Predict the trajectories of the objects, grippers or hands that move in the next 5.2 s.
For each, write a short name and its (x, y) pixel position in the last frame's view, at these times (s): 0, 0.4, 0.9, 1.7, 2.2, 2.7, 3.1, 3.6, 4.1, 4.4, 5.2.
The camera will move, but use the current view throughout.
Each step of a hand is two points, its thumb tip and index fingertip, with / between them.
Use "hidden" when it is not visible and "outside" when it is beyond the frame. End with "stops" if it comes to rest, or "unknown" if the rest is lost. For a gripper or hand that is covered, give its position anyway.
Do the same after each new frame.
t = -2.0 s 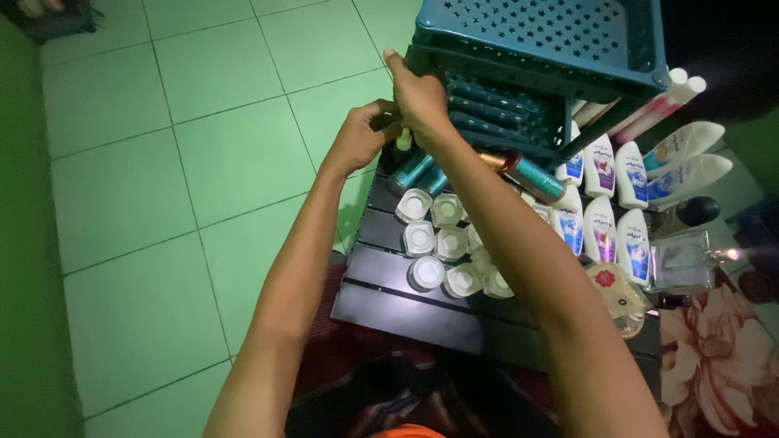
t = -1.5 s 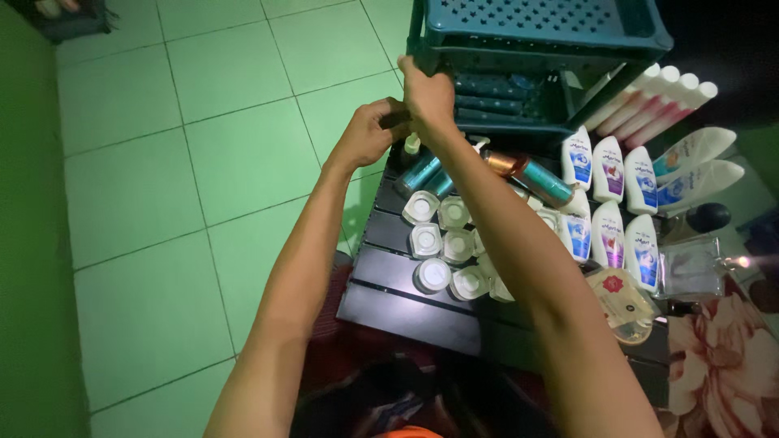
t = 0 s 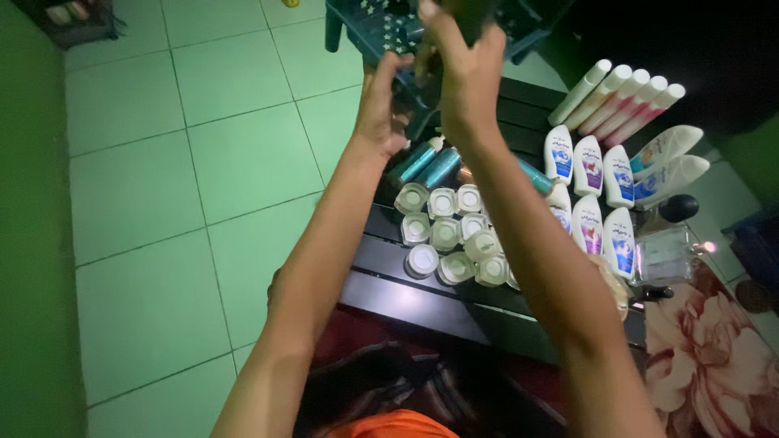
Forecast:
teal perforated upper rack tray: hidden hidden hidden hidden hidden hidden hidden hidden (524, 30) (550, 37) (576, 50)
teal lower rack basket holding spare poles: (432, 36) (436, 43) (435, 64) (478, 69) (479, 77) (474, 82) (483, 84) (469, 72) (451, 79) (491, 88) (479, 86)
teal plastic rack pole: hidden hidden hidden (612, 44) (618, 53) (616, 54) (619, 59) (609, 46) hidden hidden hidden
left hand: (400, 57)/(413, 57) (428, 80)/(424, 71) (436, 94)/(443, 88) (374, 76)/(402, 86) (375, 77)/(405, 78) (374, 88)/(405, 87) (383, 84)/(406, 95) (422, 102)/(436, 102) (438, 114)/(435, 108) (441, 109)/(455, 114) (455, 116)/(464, 105)
right hand: (433, 14)/(439, 37) (488, 35)/(485, 59) (498, 36)/(490, 56) (565, 109)/(589, 88) (588, 97)/(571, 92) (578, 110)/(573, 94) (600, 99)/(574, 106) (510, 127)/(516, 100) (493, 77)/(485, 106) (476, 86)/(485, 111) (513, 107)/(515, 102)

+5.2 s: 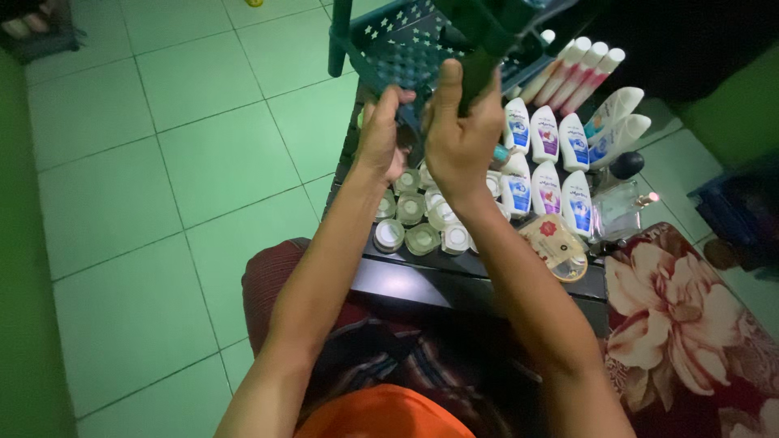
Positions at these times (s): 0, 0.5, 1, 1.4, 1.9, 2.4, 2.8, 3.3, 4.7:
teal perforated upper rack tray: (505, 12) (500, 11) outside outside outside outside outside outside outside
teal lower rack basket holding spare poles: (420, 55) (432, 61) (455, 79) (447, 88) (428, 55) (439, 51) (431, 54) (437, 60) (428, 51)
teal plastic rack pole: hidden hidden hidden (601, 72) (586, 45) (567, 42) (562, 30) (572, 47) (555, 62)
left hand: (406, 89)/(414, 79) (397, 85)/(411, 85) (348, 67)/(389, 63) (339, 65)/(370, 81) (290, 102)/(362, 69) (424, 67)/(432, 71) (421, 73)/(425, 73) (458, 80)/(442, 73) (467, 92)/(457, 86)
right hand: (446, 69)/(451, 66) (454, 84)/(455, 64) (476, 137)/(486, 103) (457, 142)/(457, 117) (439, 114)/(442, 78) (434, 110)/(438, 77) (546, 69)/(612, 47) (564, 40)/(559, 42) (535, 53)/(555, 83)

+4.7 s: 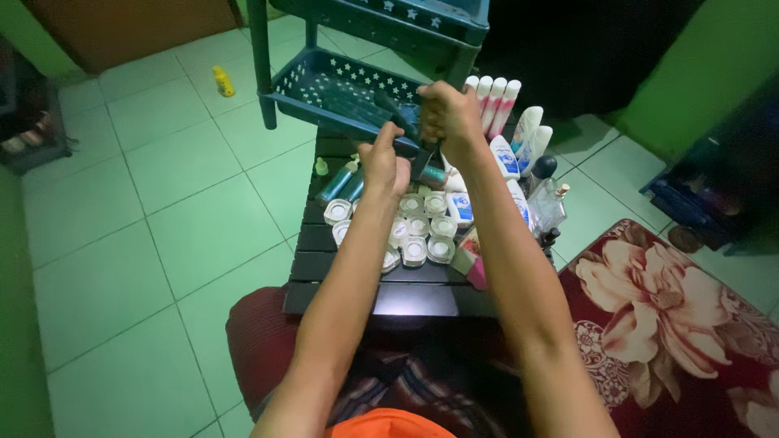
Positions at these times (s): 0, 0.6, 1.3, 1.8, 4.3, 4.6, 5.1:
teal perforated upper rack tray: (396, 12) (408, 23) (420, 43) (415, 49) (408, 58) (407, 57) hidden
teal lower rack basket holding spare poles: (353, 100) (343, 91) (359, 109) (362, 117) (363, 108) (362, 107) (350, 96)
teal plastic rack pole: (450, 91) (435, 88) (399, 126) (379, 130) (380, 122) (384, 121) (427, 112)
left hand: (395, 126)/(388, 123) (379, 124)/(370, 114) (362, 137)/(356, 141) (350, 138)/(355, 133) (351, 132)/(351, 129) (353, 139)/(358, 131) (378, 139)/(366, 124)
right hand: (426, 87)/(446, 105) (434, 114)/(432, 89) (460, 69)/(464, 62) (455, 81)/(463, 89) (435, 91)/(436, 44) (433, 95)/(446, 45) (455, 112)/(437, 126)

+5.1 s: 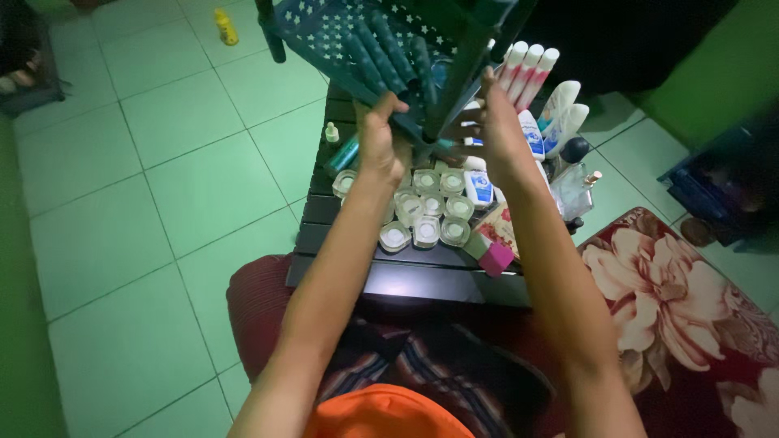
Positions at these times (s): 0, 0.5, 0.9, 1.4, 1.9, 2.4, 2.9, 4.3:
teal perforated upper rack tray: hidden hidden hidden (417, 15) (379, 22) (464, 18) (497, 24) (480, 29)
teal lower rack basket holding spare poles: (371, 55) (380, 61) (386, 66) (412, 117) (419, 102) (424, 114) (435, 126) (430, 125)
teal plastic rack pole: hidden hidden (493, 25) (479, 41) hidden hidden hidden hidden
teal plastic rack pole: (456, 79) (483, 63) (514, 62) (553, 66) (547, 52) hidden hidden hidden
left hand: (399, 107)/(387, 89) (397, 100)/(389, 83) (328, 130)/(333, 117) (298, 73)/(314, 86) (312, 77)/(323, 97) (342, 98)/(334, 92) (356, 99)/(355, 85) (343, 110)/(336, 95)
right hand: (489, 81)/(465, 96) (478, 60)/(462, 70) (493, 55)/(477, 64) (502, 67)/(495, 79) (588, 64)/(558, 81) (434, 100)/(427, 94) (300, 53)/(304, 57) (356, 71)/(355, 57)

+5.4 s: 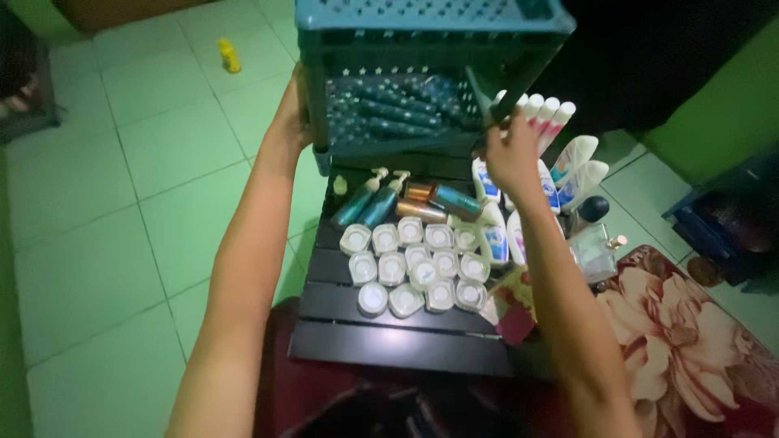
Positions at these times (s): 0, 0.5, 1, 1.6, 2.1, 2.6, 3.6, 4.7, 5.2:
teal perforated upper rack tray: (432, 18) (422, 33) (429, 46) (422, 45) (424, 40) (434, 67) (431, 184) (401, 146) (383, 138)
teal lower rack basket holding spare poles: (402, 112) (399, 110) (405, 119) (408, 128) stops
teal plastic rack pole: hidden hidden hidden hidden hidden hidden (568, 136) (573, 200) (533, 197)
teal plastic rack pole: (517, 88) (499, 108) (500, 117) (493, 117) (494, 119) hidden hidden (518, 93) (503, 92)
left hand: (312, 49)/(344, 59) (332, 59)/(359, 70) (349, 77)/(366, 85) (305, 65)/(310, 71) (341, 33)/(361, 42) (323, 83)/(330, 47) (334, 214)/(305, 190) (407, 223)/(397, 212) (412, 199)/(410, 183)
right hand: (493, 126)/(500, 106) (473, 132)/(480, 123) (474, 139)/(483, 134) (507, 128)/(516, 122) (530, 55)/(495, 71) (539, 104)/(522, 114) (609, 167)/(519, 170) (505, 213)/(512, 196) (486, 205)/(522, 178)

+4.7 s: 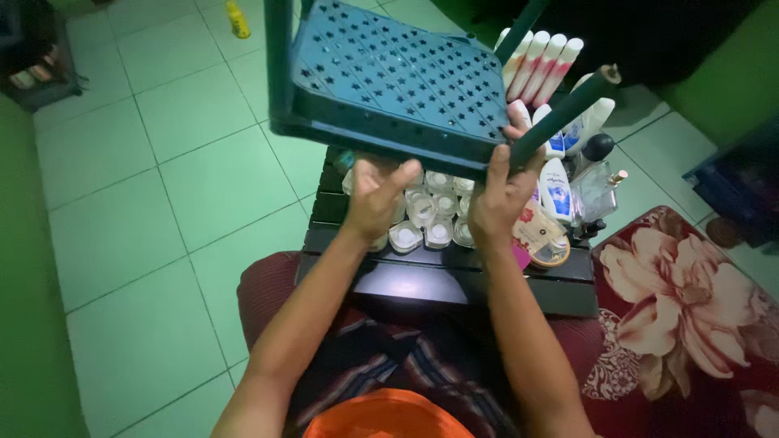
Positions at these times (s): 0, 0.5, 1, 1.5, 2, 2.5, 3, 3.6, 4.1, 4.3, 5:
teal perforated upper rack tray: (399, 85) (381, 75) (373, 70) (308, 45) (255, 56) (258, 61) (365, 102) (368, 116) (282, 98) (285, 95) (358, 121)
teal plastic rack pole: (562, 116) (520, 113) (558, 128) (618, 53) (432, 69) (412, 59) (412, 59) (412, 59) hidden hidden hidden
teal plastic rack pole: (521, 27) (506, 24) (514, 21) (465, 0) outside (375, 4) (503, 109) (528, 83) (440, 62) (417, 54) (432, 65)
left hand: (406, 167)/(396, 157) (410, 138)/(409, 125) (417, 149)/(389, 132) (351, 112)/(325, 85) (259, 109)/(252, 82) (265, 111)/(259, 84) (329, 136)/(344, 115) (310, 142)/(329, 122) (222, 145)/(244, 123) (227, 144)/(247, 127) (296, 154)/(321, 128)
right hand: (501, 148)/(509, 132) (482, 139)/(519, 112) (525, 102)/(505, 130) (593, 83)/(582, 80) (437, 89)/(442, 70) (415, 53)/(412, 50) (491, 63)/(498, 93) (561, 46)/(543, 61) (442, 68)/(443, 45) (421, 64)/(421, 39) (419, 106)/(415, 110)

